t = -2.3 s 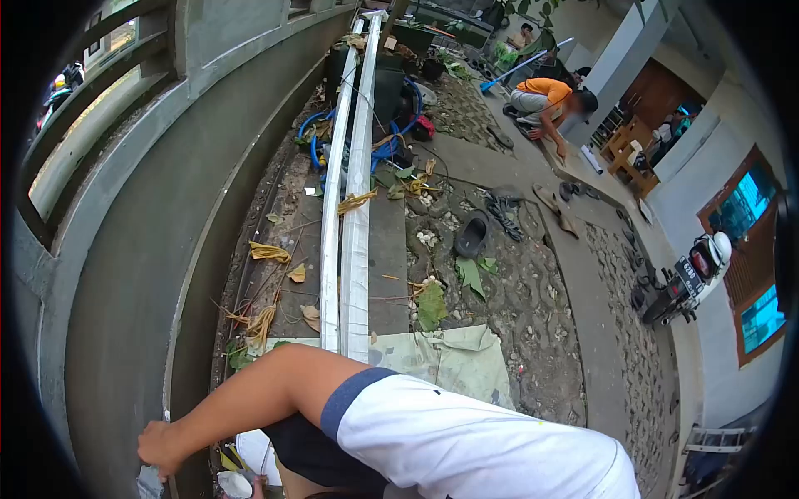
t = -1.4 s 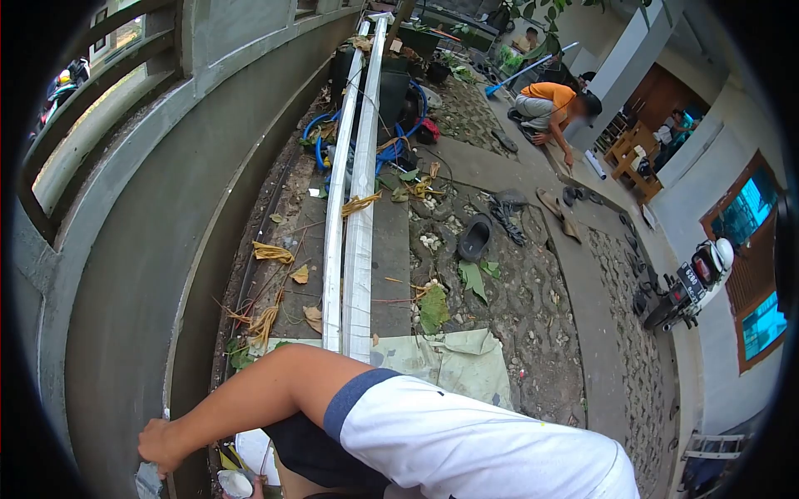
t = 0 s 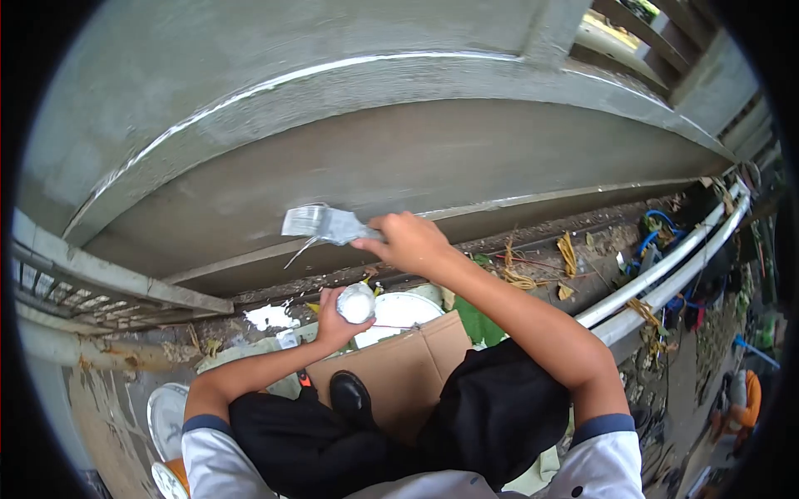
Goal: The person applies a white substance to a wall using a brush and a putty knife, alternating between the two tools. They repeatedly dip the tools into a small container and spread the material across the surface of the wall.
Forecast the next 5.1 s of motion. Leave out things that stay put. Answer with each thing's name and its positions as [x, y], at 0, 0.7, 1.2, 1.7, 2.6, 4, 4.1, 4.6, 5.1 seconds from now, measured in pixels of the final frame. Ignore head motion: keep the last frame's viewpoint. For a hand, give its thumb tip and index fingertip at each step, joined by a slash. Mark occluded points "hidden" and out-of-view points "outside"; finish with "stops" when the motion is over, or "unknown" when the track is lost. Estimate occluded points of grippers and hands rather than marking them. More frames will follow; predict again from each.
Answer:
wide gray paintbrush: [335, 226] [337, 222] [360, 220] [419, 211] [378, 250] [346, 253] [340, 252] [300, 190] [301, 213]
small gray cup of white paint: [356, 304] [361, 302] [374, 309] [429, 291] [326, 283] [302, 255] [296, 252] [274, 256] [288, 265]
left hand: [371, 320]/[347, 290] [371, 322]/[346, 292] [388, 327]/[372, 291] [449, 320]/[429, 280] [339, 300]/[310, 270] [325, 272]/[293, 251] [319, 268]/[287, 250] [296, 268]/[264, 261] [308, 275]/[274, 264]
right hand: [355, 247]/[374, 233] [361, 243]/[385, 231] [381, 241]/[396, 220] [447, 233]/[459, 213] [408, 257]/[420, 242] [378, 269]/[386, 250] [370, 266]/[379, 248] [332, 214]/[348, 205] [341, 238]/[355, 225]

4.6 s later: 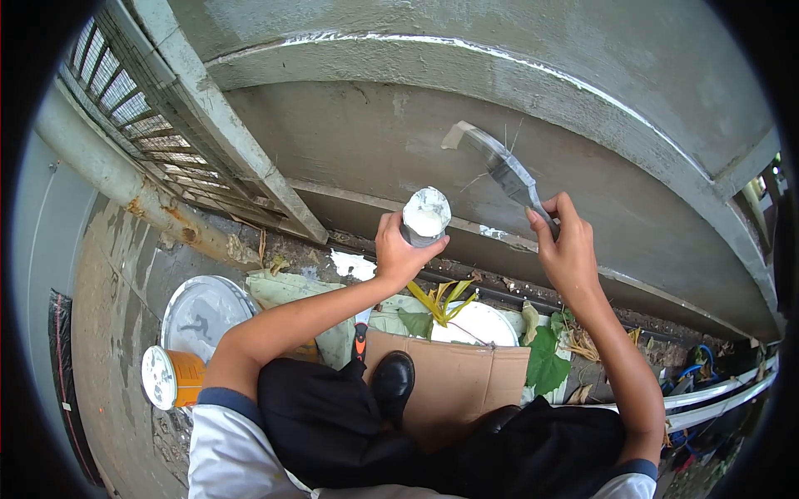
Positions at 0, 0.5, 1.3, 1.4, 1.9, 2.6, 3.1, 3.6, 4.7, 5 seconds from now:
wide gray paintbrush: [512, 177] [514, 199] [484, 186] [481, 171] [621, 243] [648, 247] [529, 198] [660, 256] [624, 237] [452, 168]
small gray cup of white paint: [426, 217] [433, 233] [453, 252] [454, 255] [456, 255] [457, 259] [458, 266] [458, 268] [466, 275] [465, 281]
left hand: [444, 240]/[411, 216] [448, 252]/[417, 225] [465, 274]/[439, 241] [465, 277]/[440, 242] [466, 276]/[442, 242] [467, 280]/[444, 245] [467, 289]/[445, 255] [467, 290]/[445, 255] [473, 297]/[454, 260] [471, 304]/[452, 264]
right hand: [533, 215]/[547, 216] [544, 242]/[560, 238] [519, 218]/[536, 213] [513, 208]/[530, 202] [636, 281]/[647, 283] [652, 282]/[662, 291] [557, 240]/[555, 250] [669, 293]/[661, 314] [644, 274]/[643, 285] [484, 195]/[499, 205]

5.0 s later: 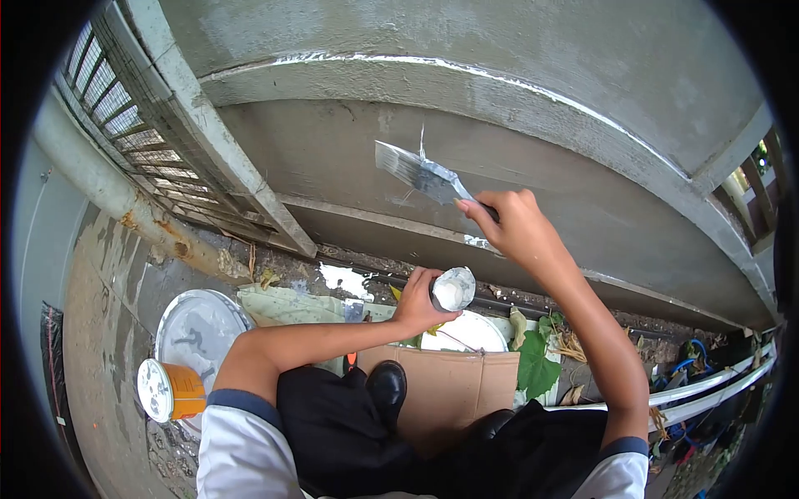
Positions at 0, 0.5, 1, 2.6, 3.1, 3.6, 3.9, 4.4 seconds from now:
wide gray paintbrush: [436, 181] [618, 246] [447, 188] [505, 273] [514, 262] [521, 254] [527, 254] [538, 252]
small gray cup of white paint: [452, 289] [457, 288] [456, 292] [447, 288] [446, 276] [446, 264] [445, 256] [459, 254]
right hand: [466, 206]/[481, 215] [632, 280]/[631, 290] [471, 214]/[485, 225] [525, 301]/[538, 300] unknown

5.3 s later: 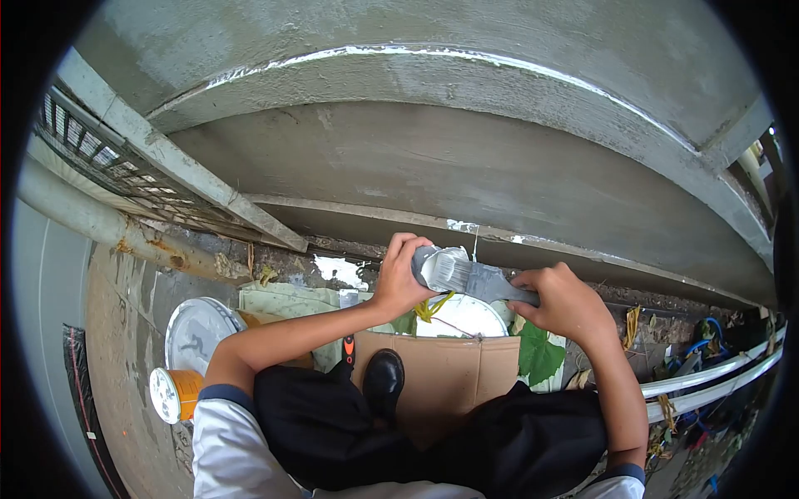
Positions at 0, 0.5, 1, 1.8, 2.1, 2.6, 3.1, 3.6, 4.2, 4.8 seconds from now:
wide gray paintbrush: [486, 282] [461, 279] [469, 278] [424, 217] [443, 211] [365, 207] [458, 237] [495, 231] [567, 266] [580, 267]
small gray cup of white paint: [436, 268] [426, 274] [428, 263] [376, 237] [363, 249] [372, 260] [384, 265] [405, 293] [445, 309] [363, 481]
left hand: [443, 284]/[429, 243] [431, 292]/[428, 252] [434, 284]/[425, 244] [398, 255]/[365, 237] [385, 262]/[350, 249] [392, 275]/[357, 257] [402, 282]/[368, 260] [421, 310]/[395, 275] [456, 336]/[450, 278] outside/[289, 417]
right hand: [514, 305]/[521, 284] [486, 298]/[497, 291] [500, 301]/[507, 287] [453, 242]/[465, 230] [463, 249]/[474, 241] [391, 237]/[402, 225] [485, 272]/[496, 262] [514, 266]/[525, 259] [589, 307]/[592, 294] [602, 372]/[619, 337]

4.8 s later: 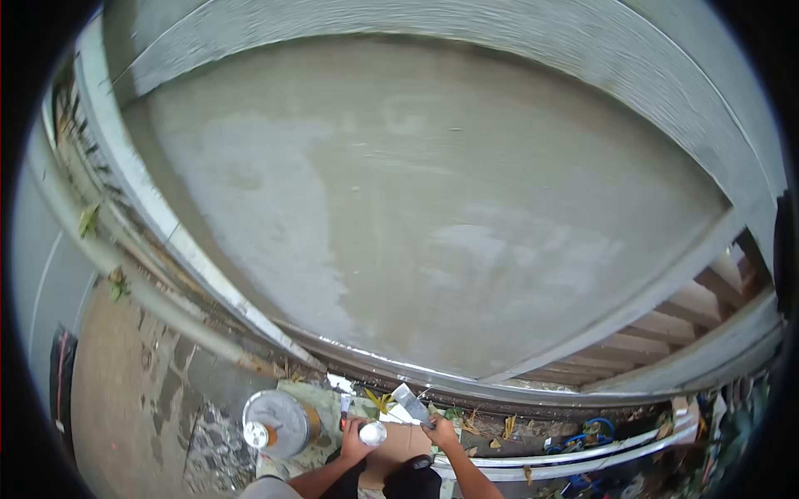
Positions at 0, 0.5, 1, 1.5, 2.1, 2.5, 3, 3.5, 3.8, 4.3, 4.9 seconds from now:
wide gray paintbrush: [416, 408] [411, 407] [393, 418] [377, 410] [370, 408] [364, 407] [363, 407] [378, 411] [384, 410] [364, 386] [380, 383]
small gray cup of white paint: [372, 434] [362, 420] [361, 406] [356, 406] [357, 405] [353, 406] [351, 406] [348, 402] [349, 399] [320, 407] [305, 420]
left hand: [380, 441]/[365, 424] [370, 424]/[349, 408] [367, 411]/[349, 397] [361, 411]/[347, 395] [361, 409]/[347, 394] [360, 413]/[346, 395] [357, 413]/[345, 395] [355, 410]/[339, 392] [357, 406]/[340, 391] [331, 409]/[311, 400] [316, 422]/[295, 414]
right hand: [417, 428]/[427, 423] [418, 427]/[426, 424] [404, 430]/[411, 427] [391, 421]/[399, 415] [381, 419]/[391, 414] [374, 414]/[385, 411] [374, 417]/[384, 413] [392, 422]/[398, 416] [396, 421]/[396, 423] [372, 399]/[377, 400] [377, 396]/[382, 400]

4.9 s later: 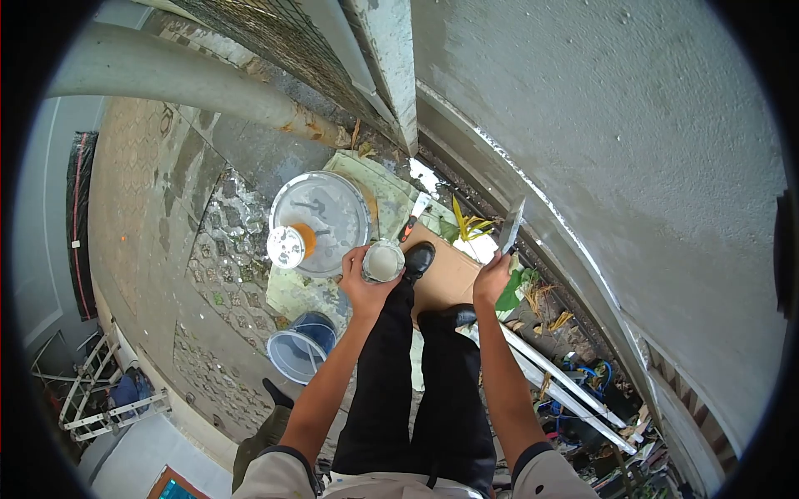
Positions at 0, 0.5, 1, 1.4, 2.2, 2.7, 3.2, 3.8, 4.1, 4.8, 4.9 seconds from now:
wide gray paintbrush: [511, 232] [498, 190] [480, 222] [502, 194] [508, 199] [470, 210] [524, 243] [510, 318] [508, 323] [503, 316] [501, 317]
small gray cup of white paint: [382, 263] [385, 259] [388, 263] [384, 263] [400, 268] [404, 269] [406, 269] [451, 269] [464, 288] [448, 278] [447, 276]
left hand: [399, 271]/[368, 249] [403, 268]/[371, 243] [404, 271]/[378, 248] [402, 272]/[370, 247] [415, 277]/[391, 251] [421, 278]/[393, 253] [419, 277]/[396, 252] [450, 284]/[443, 248] [458, 304]/[462, 269] [453, 297]/[444, 260] [452, 294]/[439, 259]
right hand: [498, 250]/[499, 257] [492, 205]/[495, 213] [482, 242]/[484, 246] [499, 207]/[498, 218] [500, 211]/[500, 219] [474, 229]/[478, 234] [515, 263]/[510, 265] [529, 346]/[534, 335] [526, 350]/[528, 337] [527, 348]/[534, 331] [519, 352]/[525, 335]

